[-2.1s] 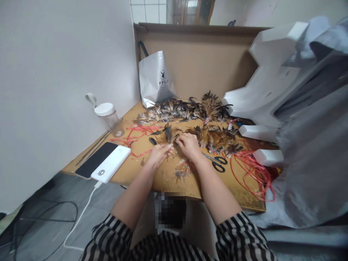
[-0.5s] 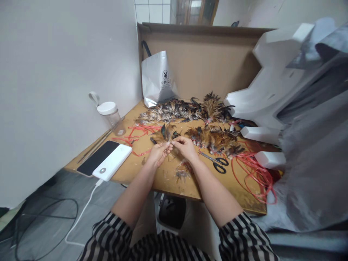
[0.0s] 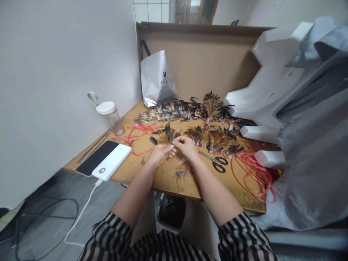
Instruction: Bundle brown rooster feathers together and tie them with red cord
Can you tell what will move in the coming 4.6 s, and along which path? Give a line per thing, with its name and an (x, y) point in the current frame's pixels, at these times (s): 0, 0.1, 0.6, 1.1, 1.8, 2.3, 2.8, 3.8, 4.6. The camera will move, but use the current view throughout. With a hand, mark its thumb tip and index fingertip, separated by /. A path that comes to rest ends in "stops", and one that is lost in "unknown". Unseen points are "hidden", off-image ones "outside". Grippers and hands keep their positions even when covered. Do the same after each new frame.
bundle of brown rooster feathers: (168, 136) (168, 136) (171, 137) (175, 137) (173, 137) (158, 134) (158, 134) (168, 135) (162, 133)
left hand: (174, 147)/(175, 150) (175, 147)/(175, 150) (177, 151)/(177, 151) (178, 150)/(178, 152) (178, 150)/(178, 153) (165, 140)/(166, 140) (166, 141)/(167, 141) (173, 145)/(174, 149) (168, 142)/(169, 143)
right hand: (173, 142)/(174, 143) (172, 142)/(174, 144) (170, 146)/(175, 148) (174, 144)/(178, 148) (174, 144)/(179, 147) (180, 147)/(181, 149) (180, 149)/(181, 151) (173, 143)/(174, 144) (195, 130)/(194, 132)

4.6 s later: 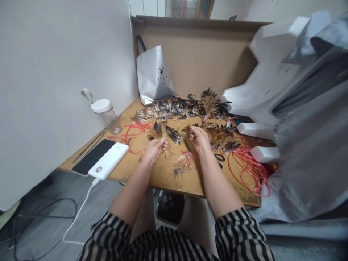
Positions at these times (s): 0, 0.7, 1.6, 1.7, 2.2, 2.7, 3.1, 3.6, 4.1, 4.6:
bundle of brown rooster feathers: (159, 130) (152, 130) (165, 133) (165, 133) (157, 131) (157, 131) (160, 132) (164, 133) stops
left hand: (166, 140)/(166, 141) (160, 137)/(160, 137) (170, 143)/(171, 146) (170, 144)/(171, 147) (164, 138)/(164, 141) (165, 139)/(165, 142) (166, 141)/(167, 143) stops
right hand: (192, 127)/(191, 129) (174, 148)/(174, 149) (170, 141)/(170, 141) (170, 141)/(170, 141) (177, 139)/(177, 141) (179, 141)/(178, 143) (177, 139)/(179, 139) (172, 142)/(174, 142) (173, 140)/(175, 136) (171, 140)/(172, 137)

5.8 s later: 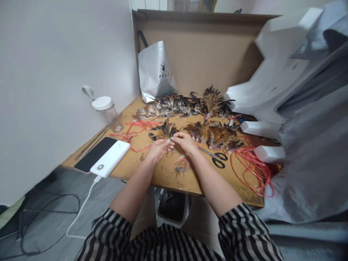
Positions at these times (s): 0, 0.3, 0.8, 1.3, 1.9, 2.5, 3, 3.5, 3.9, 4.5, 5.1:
bundle of brown rooster feathers: (166, 130) (166, 131) (159, 127) (162, 129) (165, 131) stops
left hand: (171, 141)/(172, 143) (172, 142)/(172, 144) (164, 136)/(163, 138) (167, 138)/(167, 140) (171, 141)/(171, 142) (171, 141)/(170, 141) (171, 141)/(172, 142) (171, 141)/(172, 143) (172, 140)/(171, 143) (169, 139)/(170, 140) (173, 142)/(174, 143)
right hand: (172, 138)/(173, 138) (172, 139)/(173, 139) (173, 148)/(176, 149) (177, 139)/(178, 141) (172, 141)/(172, 141) (173, 138)/(175, 139) (172, 140)/(173, 141) (172, 142)/(175, 141) (172, 142)/(174, 142) (175, 135)/(178, 133) (171, 136)/(174, 135)

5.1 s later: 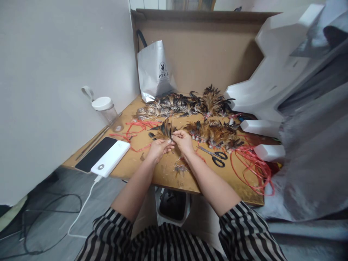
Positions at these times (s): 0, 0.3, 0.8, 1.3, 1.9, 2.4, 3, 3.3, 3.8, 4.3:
bundle of brown rooster feathers: (165, 130) (164, 131) (165, 131) (166, 131) (166, 130) (167, 130) (172, 131) (172, 131) stops
left hand: (172, 141)/(173, 142) (171, 140)/(172, 142) (171, 141)/(172, 143) (172, 142)/(172, 144) (172, 142)/(172, 143) (172, 142)/(172, 145) (172, 143)/(173, 144) (173, 143)/(174, 145) (175, 145)/(176, 147) (176, 147)/(176, 150)
right hand: (171, 135)/(174, 135) (171, 136)/(174, 135) (171, 136)/(173, 133) (173, 134)/(174, 131) (171, 136)/(173, 139) stops

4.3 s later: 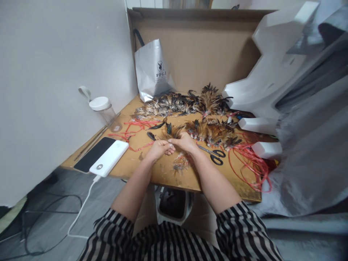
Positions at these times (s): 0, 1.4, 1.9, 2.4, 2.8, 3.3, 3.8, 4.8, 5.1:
bundle of brown rooster feathers: (172, 132) (159, 130) (162, 129) (169, 132) (163, 130) (161, 130) (158, 125) (159, 128) (159, 127)
short piece of red cord: (199, 156) (199, 156) (199, 156) hidden hidden hidden (188, 145) (199, 156) (199, 153)
left hand: (174, 145)/(174, 148) (165, 137)/(166, 137) (167, 138)/(168, 138) (173, 143)/(174, 145) (168, 140)/(170, 140) (165, 138)/(168, 139) (164, 133)/(166, 133) (164, 136)/(166, 135) (164, 136)/(167, 136)
right hand: (170, 140)/(171, 140) (168, 138)/(165, 139) (169, 141)/(167, 142) (169, 138)/(177, 143) (165, 144)/(167, 140) (166, 143)/(166, 138) (188, 143)/(189, 144) (201, 156)/(198, 154) (199, 147)/(197, 148)

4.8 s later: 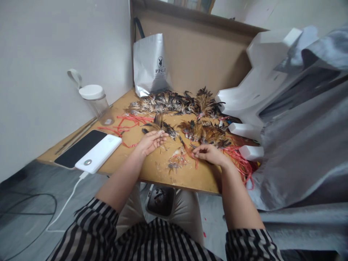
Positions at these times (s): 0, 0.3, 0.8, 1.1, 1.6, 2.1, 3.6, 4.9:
bundle of brown rooster feathers: (157, 125) (157, 124) (157, 124) (156, 123) (163, 127) (163, 128) (174, 130) (174, 130)
short piece of red cord: (193, 155) (193, 153) (184, 142) (171, 133) (170, 138) (171, 140) stops
left hand: (162, 133)/(163, 133) (162, 134)/(164, 133) (162, 134)/(164, 134) (161, 133)/(162, 134) (163, 137)/(165, 138) (166, 137)/(166, 139) (172, 142)/(170, 142) (170, 139)/(169, 139)
right hand: (196, 156)/(193, 154) (194, 147)/(192, 147) (191, 131)/(189, 132) (183, 132)/(180, 133) (181, 134)/(177, 134) (179, 137)/(175, 134) (174, 139)/(172, 138) (173, 138)/(172, 138)

